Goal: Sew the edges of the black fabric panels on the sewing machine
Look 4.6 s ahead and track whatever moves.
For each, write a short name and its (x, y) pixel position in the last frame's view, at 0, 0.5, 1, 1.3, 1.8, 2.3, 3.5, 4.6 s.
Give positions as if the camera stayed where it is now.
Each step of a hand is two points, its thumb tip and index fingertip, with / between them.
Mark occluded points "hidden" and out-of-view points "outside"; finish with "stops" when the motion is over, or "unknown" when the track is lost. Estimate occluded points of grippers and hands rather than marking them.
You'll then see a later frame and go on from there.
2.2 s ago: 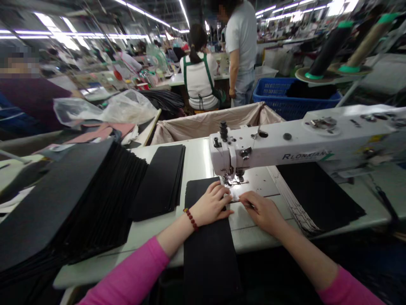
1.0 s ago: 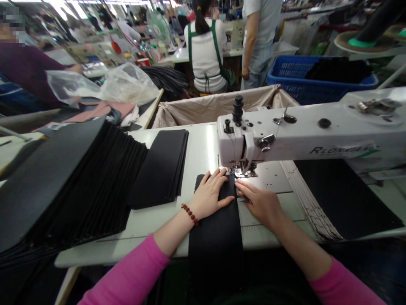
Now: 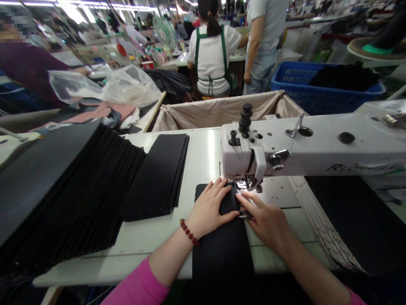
black fabric panel: (221, 244) (220, 241) (220, 243) (220, 244) (219, 242) (219, 243) (222, 225) (216, 180)
left hand: (237, 214)/(233, 190) (237, 213)/(233, 189) (237, 214)/(233, 190) (237, 214)/(233, 189) (237, 215)/(233, 188) (237, 214)/(233, 189) (231, 209)/(234, 191) (227, 202)/(234, 192)

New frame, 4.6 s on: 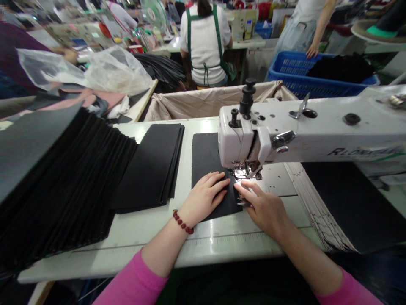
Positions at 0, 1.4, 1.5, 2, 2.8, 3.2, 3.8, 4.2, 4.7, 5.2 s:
black fabric panel: (213, 170) (209, 148) (209, 147) (209, 147) (182, 227) (185, 225) (185, 228) (184, 229) (190, 223) (204, 279)
small thread snips: (244, 202) (247, 203) (247, 203) (245, 201) (256, 210) outside (285, 280) (260, 261) (260, 267) (314, 253)
left hand: (225, 192)/(232, 182) (225, 187)/(230, 175) (225, 187)/(230, 174) (222, 182)/(224, 170) (181, 290)/(204, 253) (221, 267)/(224, 242) (255, 262)/(256, 265) (255, 260)/(255, 267) (184, 289)/(191, 264) (82, 299)/(91, 287)
right hand: (248, 201)/(236, 186) (250, 201)/(238, 185) (250, 201)/(237, 185) (250, 202)/(237, 185) (257, 213)/(242, 197) outside/(287, 299) (278, 279)/(280, 279) (261, 267)/(267, 271) (256, 269)/(244, 242) (291, 253)/(283, 250)

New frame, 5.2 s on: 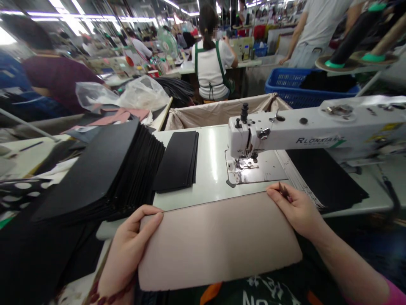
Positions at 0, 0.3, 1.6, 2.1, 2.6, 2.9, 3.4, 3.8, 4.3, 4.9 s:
black fabric panel: (219, 240) (224, 236) hidden hidden (99, 161) stops
black fabric panel: (325, 175) (325, 175) (325, 175) (329, 167) (238, 217) (216, 221) (227, 212) (231, 207) (230, 205) (229, 205)
small thread snips: (283, 191) (293, 192) (326, 201) (355, 199) (298, 189) (274, 185) (246, 181) stops
right hand: (270, 191)/(268, 196) (277, 193)/(275, 197) (320, 203)/(314, 185) (352, 203)/(335, 188) (236, 267)/(228, 262) (245, 184)/(236, 173) (248, 181)/(239, 171) stops

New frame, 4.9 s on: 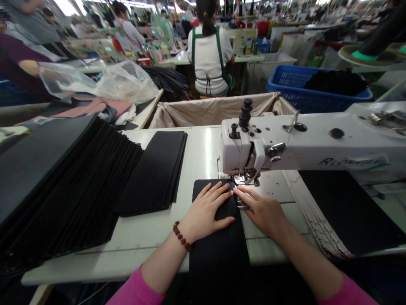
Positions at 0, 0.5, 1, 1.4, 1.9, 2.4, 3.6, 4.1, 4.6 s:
black fabric panel: (218, 240) (218, 233) (217, 216) (216, 198) (215, 180) (212, 168) (210, 156) (210, 155) (198, 203)
left hand: (232, 220)/(234, 193) (230, 214)/(234, 196) (229, 212)/(234, 196) (227, 210)/(233, 195) (225, 208)/(233, 194) (226, 206)/(231, 193) (227, 200)/(229, 180) (226, 198)/(225, 177) (222, 213)/(214, 193)

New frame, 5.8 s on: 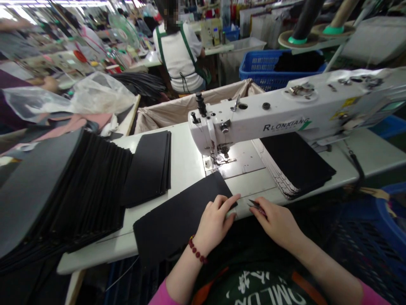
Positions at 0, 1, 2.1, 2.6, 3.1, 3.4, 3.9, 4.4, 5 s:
black fabric panel: (184, 218) (188, 218) (217, 231) outside (29, 188) stops
black fabric panel: (297, 161) (297, 161) (297, 161) (297, 161) (297, 161) (280, 180) (191, 233) (207, 214) (207, 208)
small thread snips: (258, 208) (239, 215) (258, 194) (284, 192) (309, 190) (289, 252) (242, 200) (222, 177) (222, 179)
left hand: (234, 214)/(239, 202) (234, 237)/(231, 239) (108, 265)/(123, 245) outside unknown
right hand: (254, 210)/(255, 209) (240, 219)/(245, 221) (243, 199)/(241, 194) (271, 196)/(265, 181) (302, 190)/(293, 180) (277, 242)/(264, 235) (222, 180)/(211, 171) (226, 178)/(216, 168) (225, 178)/(215, 167)

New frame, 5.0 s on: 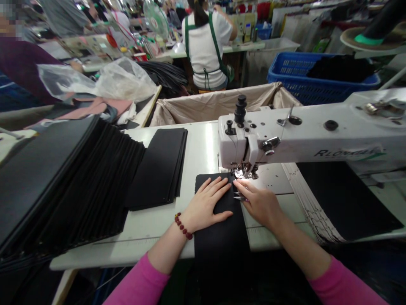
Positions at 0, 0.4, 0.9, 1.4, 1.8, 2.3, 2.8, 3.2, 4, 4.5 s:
black fabric panel: (221, 233) (221, 232) (220, 231) (219, 226) (218, 214) (217, 196) (215, 176) (213, 166) (210, 151) (210, 151)
left hand: (231, 214)/(233, 186) (232, 214)/(233, 185) (231, 212)/(232, 185) (228, 208)/(233, 189) (228, 206)/(233, 189) (227, 205)/(233, 189) (226, 203)/(232, 188) (226, 201)/(232, 187) (227, 196)/(229, 177) (227, 196)/(228, 175)

